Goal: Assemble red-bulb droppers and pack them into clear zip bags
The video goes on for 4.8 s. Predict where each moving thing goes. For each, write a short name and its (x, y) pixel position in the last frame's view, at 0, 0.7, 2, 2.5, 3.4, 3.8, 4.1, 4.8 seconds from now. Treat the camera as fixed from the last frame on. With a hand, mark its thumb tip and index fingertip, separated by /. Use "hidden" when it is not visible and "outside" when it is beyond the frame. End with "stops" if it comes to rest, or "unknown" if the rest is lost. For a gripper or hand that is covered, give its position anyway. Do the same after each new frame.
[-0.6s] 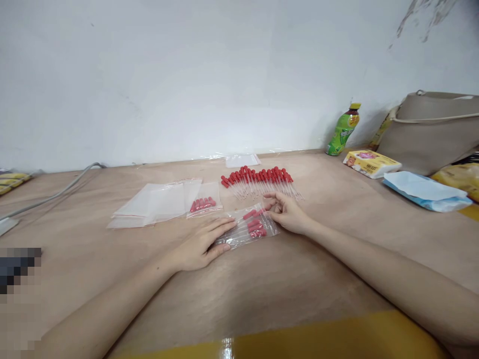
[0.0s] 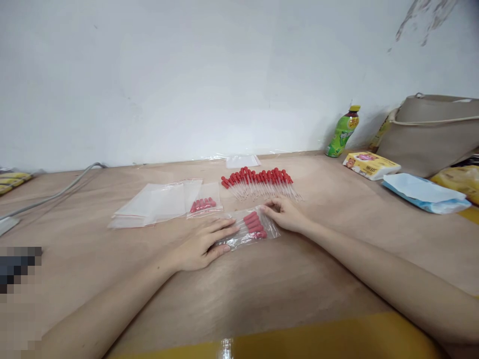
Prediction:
clear zip bag: (249, 226) (258, 216) (205, 197) stops
clear zip bag: hidden hidden (239, 227) (243, 236) (243, 236) (243, 235) stops
red-bulb dropper: hidden hidden hidden hidden (278, 200) (283, 202) (278, 204) (253, 233)
left hand: (227, 247)/(241, 229) (202, 212)/(203, 200) (218, 236)/(232, 219) (226, 243)/(234, 227) (227, 249)/(236, 229) stops
right hand: (263, 208)/(265, 210) (270, 202)/(269, 202) (266, 182)/(266, 184) (255, 184)/(259, 182) (269, 208)/(286, 183) (277, 205)/(289, 187) (276, 202)/(284, 194) (268, 235)/(265, 227)

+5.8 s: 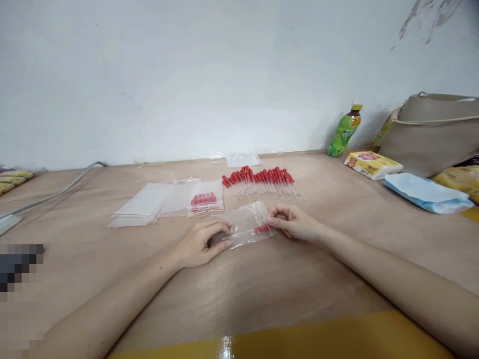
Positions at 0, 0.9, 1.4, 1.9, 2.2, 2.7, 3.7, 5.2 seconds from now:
red-bulb dropper: hidden hidden hidden hidden (269, 175) (295, 194) (254, 223) (249, 230)
left hand: (229, 243)/(232, 236) (228, 243)/(241, 232) (228, 244)/(240, 232) (228, 246)/(241, 231) (229, 246)/(241, 231) (228, 240)/(242, 229) (230, 242)/(240, 219) (228, 242)/(241, 227)
right hand: (266, 220)/(273, 221) (266, 222)/(263, 220) (261, 185)/(259, 182) (252, 183)/(254, 170) (265, 182)/(269, 164) (287, 194)/(303, 178) (268, 222)/(264, 219) (271, 180)/(274, 181)

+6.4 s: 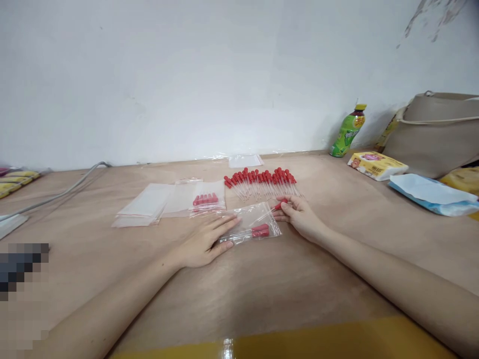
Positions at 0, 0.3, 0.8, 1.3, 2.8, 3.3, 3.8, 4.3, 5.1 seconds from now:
red-bulb dropper: (269, 210) (259, 219) (252, 223) (247, 227) (247, 227) (247, 227) hidden hidden hidden
red-bulb dropper: hidden hidden hidden hidden (288, 198) (273, 205) (256, 216) (245, 223) (244, 220)
right hand: (278, 204)/(278, 199) (272, 218)/(267, 215) (266, 218)/(264, 213) (271, 206)/(268, 204) (285, 200)/(297, 185) (277, 199)/(286, 196) (265, 212)/(269, 209) (262, 216)/(259, 217) (270, 183)/(273, 183)

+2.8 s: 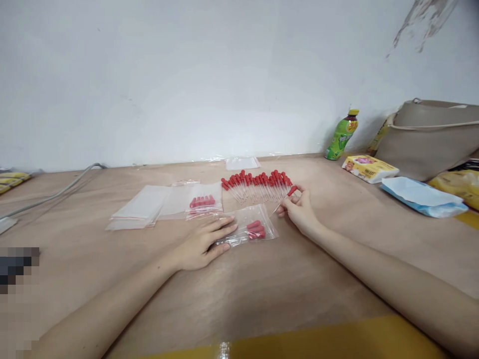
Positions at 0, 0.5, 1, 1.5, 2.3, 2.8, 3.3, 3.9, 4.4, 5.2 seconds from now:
red-bulb dropper: (284, 200) (270, 208) (253, 218) (242, 225) (241, 222) (241, 222) (241, 222) (241, 222) (241, 222) hidden
red-bulb dropper: hidden hidden hidden hidden (272, 182) (273, 178) (278, 200) (271, 203) (256, 217) (244, 227)
right hand: (282, 202)/(293, 187) (274, 201)/(282, 198) (262, 214)/(266, 212) (259, 218)/(256, 220) (267, 186)/(269, 186) (270, 180)/(273, 179) (271, 199)/(283, 183) (269, 199)/(279, 193) (261, 215)/(262, 208) (255, 215)/(259, 216)

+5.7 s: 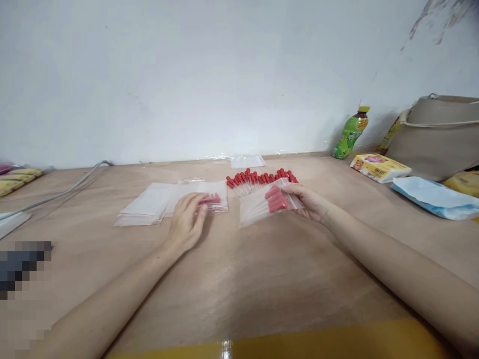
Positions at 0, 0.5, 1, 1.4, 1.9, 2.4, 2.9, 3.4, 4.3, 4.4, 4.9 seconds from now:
clear zip bag: (268, 202) (220, 195) (218, 193) (207, 195) stops
clear zip bag: hidden (153, 201) (154, 202) (169, 185) (246, 231) (250, 231) (254, 232) (255, 230) stops
red-bulb dropper: hidden hidden hidden hidden hidden hidden (255, 170) (296, 201) (271, 224) (271, 224) (261, 228)
left hand: (204, 208)/(208, 195) (188, 205)/(185, 207) (178, 204)/(177, 213) (163, 193)/(168, 192) (219, 231)/(233, 222) unknown
right hand: (280, 189)/(275, 191) (226, 190)/(230, 189) (219, 194)/(234, 185) (211, 203)/(215, 194) (263, 183)/(259, 182) (249, 182)/(251, 179) (254, 175)/(256, 179) (286, 202)/(302, 182) (281, 228)/(277, 224) (281, 229)/(276, 224) (274, 228)/(276, 227)

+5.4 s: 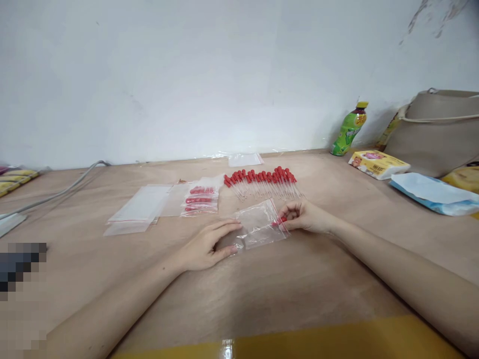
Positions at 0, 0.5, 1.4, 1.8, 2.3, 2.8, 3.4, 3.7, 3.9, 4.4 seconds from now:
red-bulb dropper: (267, 225) (259, 229) (261, 234) stops
red-bulb dropper: hidden hidden hidden (285, 180) (289, 180) (290, 206) (272, 219) (264, 225) (262, 229) (256, 232)
left hand: (236, 249)/(246, 227) (235, 248)/(246, 230) (235, 247)/(238, 241) (234, 249)/(246, 235) (234, 249)/(247, 236) (234, 248)/(246, 237) (236, 251)/(244, 224) stops
right hand: (280, 229)/(279, 223) (277, 221)/(269, 225) (279, 204)/(282, 208) (279, 178)/(284, 179) (283, 173)/(287, 177) (283, 203)/(293, 187) (282, 218)/(279, 216) (278, 226)/(273, 222) (280, 232)/(271, 223) (275, 236)/(274, 231)

